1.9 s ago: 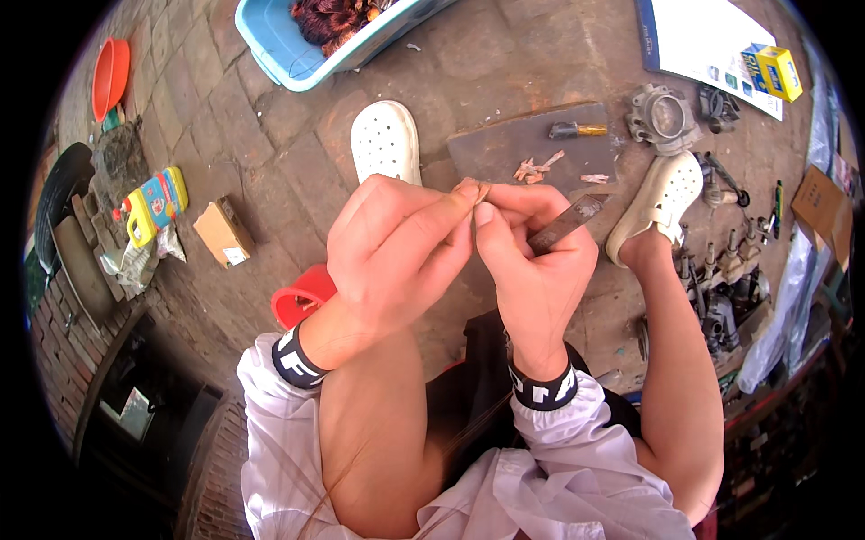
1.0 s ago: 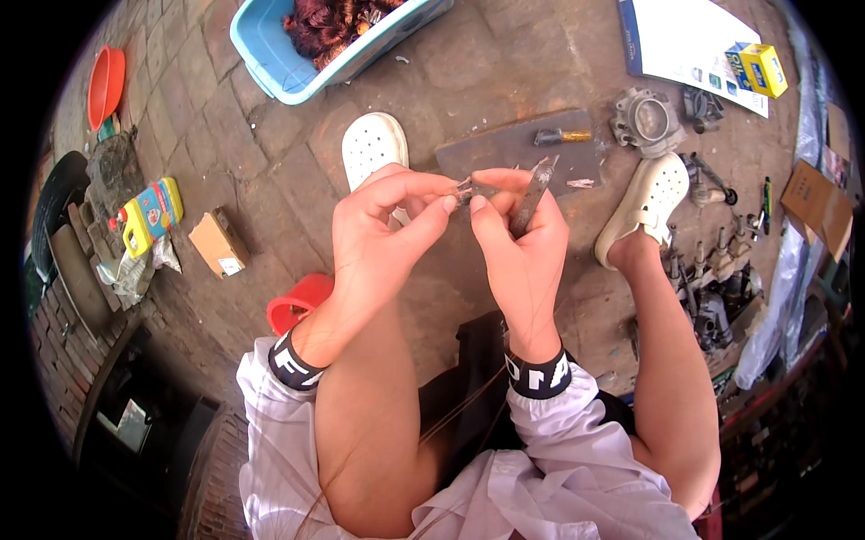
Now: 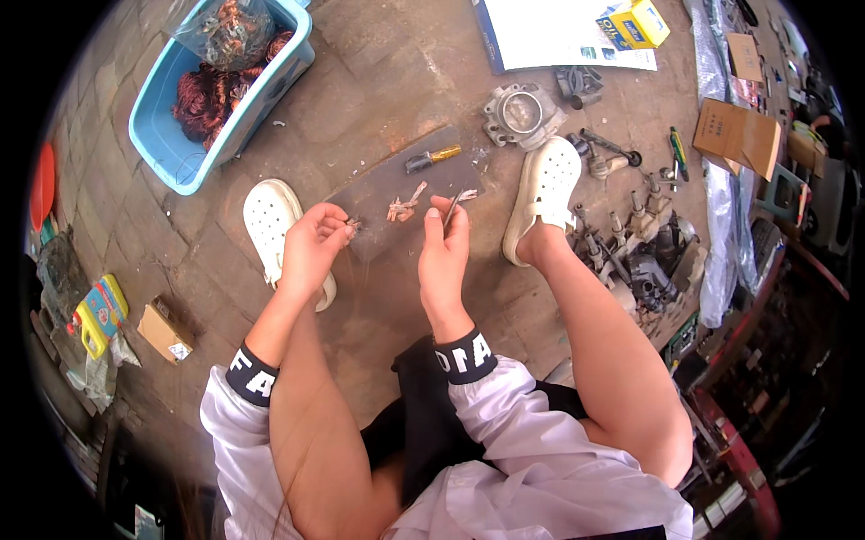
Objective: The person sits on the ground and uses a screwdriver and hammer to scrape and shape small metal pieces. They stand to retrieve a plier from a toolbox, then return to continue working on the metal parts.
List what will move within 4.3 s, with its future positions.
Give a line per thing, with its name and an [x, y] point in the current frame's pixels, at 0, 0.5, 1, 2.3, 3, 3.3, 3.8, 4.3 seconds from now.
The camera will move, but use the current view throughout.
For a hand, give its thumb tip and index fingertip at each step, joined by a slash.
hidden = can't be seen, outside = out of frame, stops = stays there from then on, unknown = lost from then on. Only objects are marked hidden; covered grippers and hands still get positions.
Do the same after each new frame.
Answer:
flat steel blade: [451, 212] [486, 205] [472, 225] [472, 225] [472, 225] [472, 225] [472, 225] hidden
left hand: [347, 229]/[347, 219] [320, 216]/[310, 222] [188, 282]/[219, 278] outside [221, 516]/[195, 441] [230, 467]/[232, 380] [409, 376]/[390, 345] [300, 520]/[286, 457]
right hand: [433, 210]/[435, 202] [477, 210]/[483, 214] [574, 233]/[506, 233] [656, 498]/[664, 470] outside outside [648, 269]/[624, 265] outside

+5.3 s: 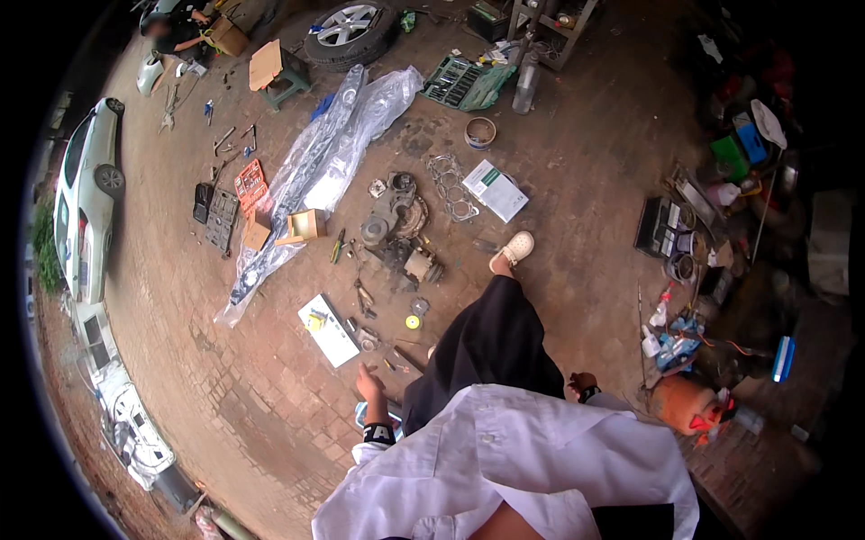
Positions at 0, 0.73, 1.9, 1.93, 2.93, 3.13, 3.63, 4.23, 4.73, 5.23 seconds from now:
left hand: [359, 363]/[375, 367] [454, 215]/[457, 218] [530, 92]/[527, 96] [529, 92]/[525, 96] [543, 99]/[540, 105] [535, 89]/[531, 94] [524, 86]/[524, 91] [529, 95]/[530, 100] [530, 91]/[530, 95] [533, 106]/[532, 109]
right hand: [570, 374]/[566, 382] [636, 222]/[633, 225] [632, 42]/[630, 44] [626, 37]/[624, 39] [587, 18]/[586, 18] [588, 13]/[587, 17] outside outside outside outside

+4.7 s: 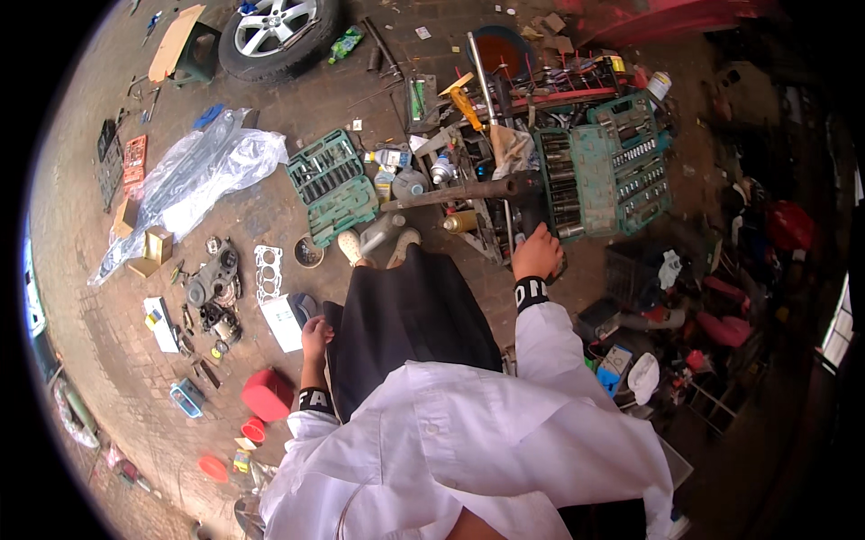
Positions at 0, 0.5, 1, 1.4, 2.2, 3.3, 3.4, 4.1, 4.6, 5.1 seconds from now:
small green-handled screwdriver: hidden hidden hidden hidden [316, 196] [302, 201] [311, 210] [310, 264] [295, 340] [332, 369]
left hand: [321, 320]/[325, 317] [320, 330]/[322, 326] [326, 331]/[329, 329] [319, 328]/[322, 326] [320, 199]/[318, 194] [304, 205]/[306, 199] [307, 215]/[312, 212] [314, 271]/[307, 258] [306, 337]/[299, 333] [339, 371]/[327, 366]
right hand: [523, 240]/[542, 226] [527, 236]/[543, 227] [534, 236]/[551, 225] [533, 235]/[551, 225] [539, 255]/[568, 241] [535, 263]/[550, 261] [533, 259]/[550, 255] [523, 265]/[541, 241] [515, 271]/[532, 252] [528, 279]/[544, 259]

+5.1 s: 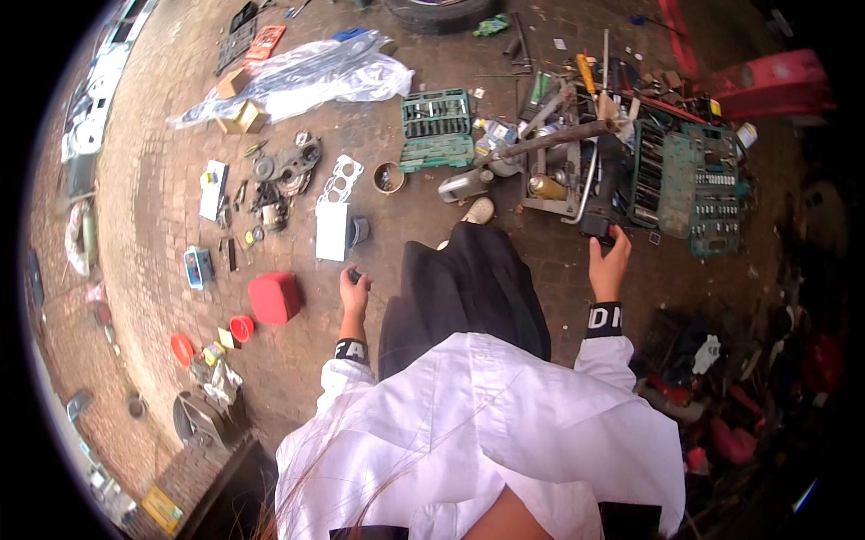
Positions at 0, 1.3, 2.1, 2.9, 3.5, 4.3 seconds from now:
narrow green socket case: [662, 180] [662, 180] [646, 163] [594, 165] [606, 170] [624, 170]
open green ratchet and socket set: [715, 189] [715, 189] [715, 189] [715, 189] [684, 183] [691, 182]
left hand: [359, 279]/[350, 271] [547, 242]/[541, 241] [618, 194]/[590, 202] [575, 201]/[560, 203] [598, 211]/[565, 211] [621, 208]/[589, 212]
right hand: [591, 239]/[611, 226] [707, 237]/[712, 228] [639, 227]/[654, 204] [680, 201]/[677, 196] [714, 164]/[706, 180] [721, 163]/[718, 167]

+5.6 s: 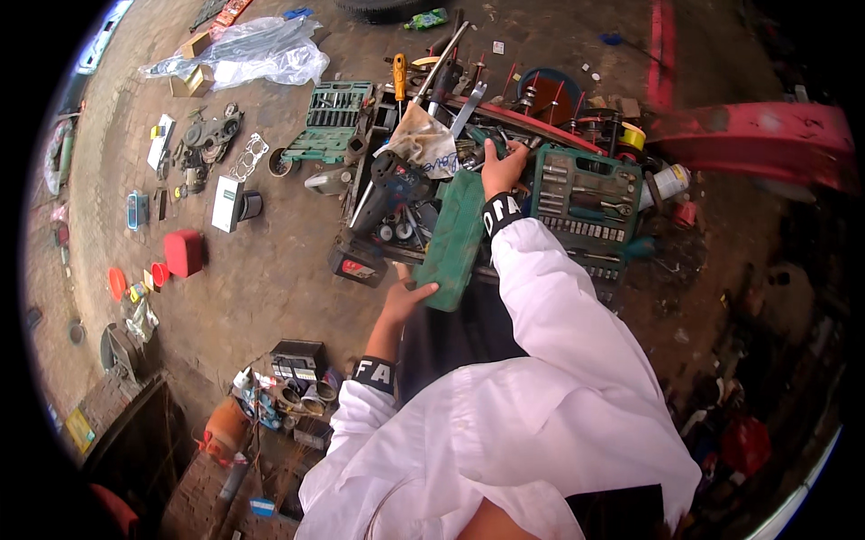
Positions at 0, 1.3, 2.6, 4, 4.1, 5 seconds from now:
small green-handled screwdriver: hidden hidden hidden hidden [245, 198] [144, 206]
narrow green socket case: [454, 239] [330, 280] [227, 200] [282, 118] stops
large green-handled screwdriver: [489, 140] [521, 242] [250, 184] [261, 172] [256, 157] [166, 150]
left hand: [432, 284]/[424, 287] [312, 344]/[313, 335] [224, 219]/[224, 235] [255, 182]/[258, 182] [248, 186]/[252, 185] [146, 201]/[145, 199]
right hand: [488, 143]/[511, 146] [532, 234]/[507, 244] [262, 174]/[254, 186] [269, 174]/[260, 181] [262, 157]/[256, 164] [166, 149]/[167, 164]

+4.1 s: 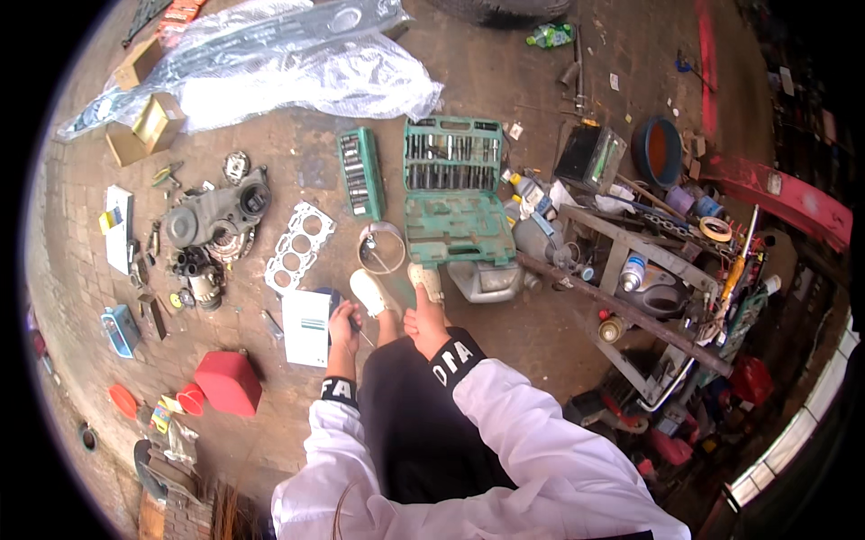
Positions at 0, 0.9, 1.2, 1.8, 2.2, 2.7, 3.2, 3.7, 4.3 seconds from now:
small green-handled screwdriver: [354, 324] [307, 509] outside outside outside [216, 527] [163, 503] hidden hidden
large green-handled screwdriver: [406, 289] [460, 500] outside outside outside [206, 520] [154, 494] hidden hidden
left hand: [350, 305]/[350, 298] [313, 505]/[300, 501] outside outside outside [206, 525]/[205, 514] [153, 499]/[155, 489] unknown
right hand: [421, 289]/[413, 302] [476, 506]/[456, 502] outside outside outside [206, 528]/[199, 518] [143, 487]/[142, 480] unknown

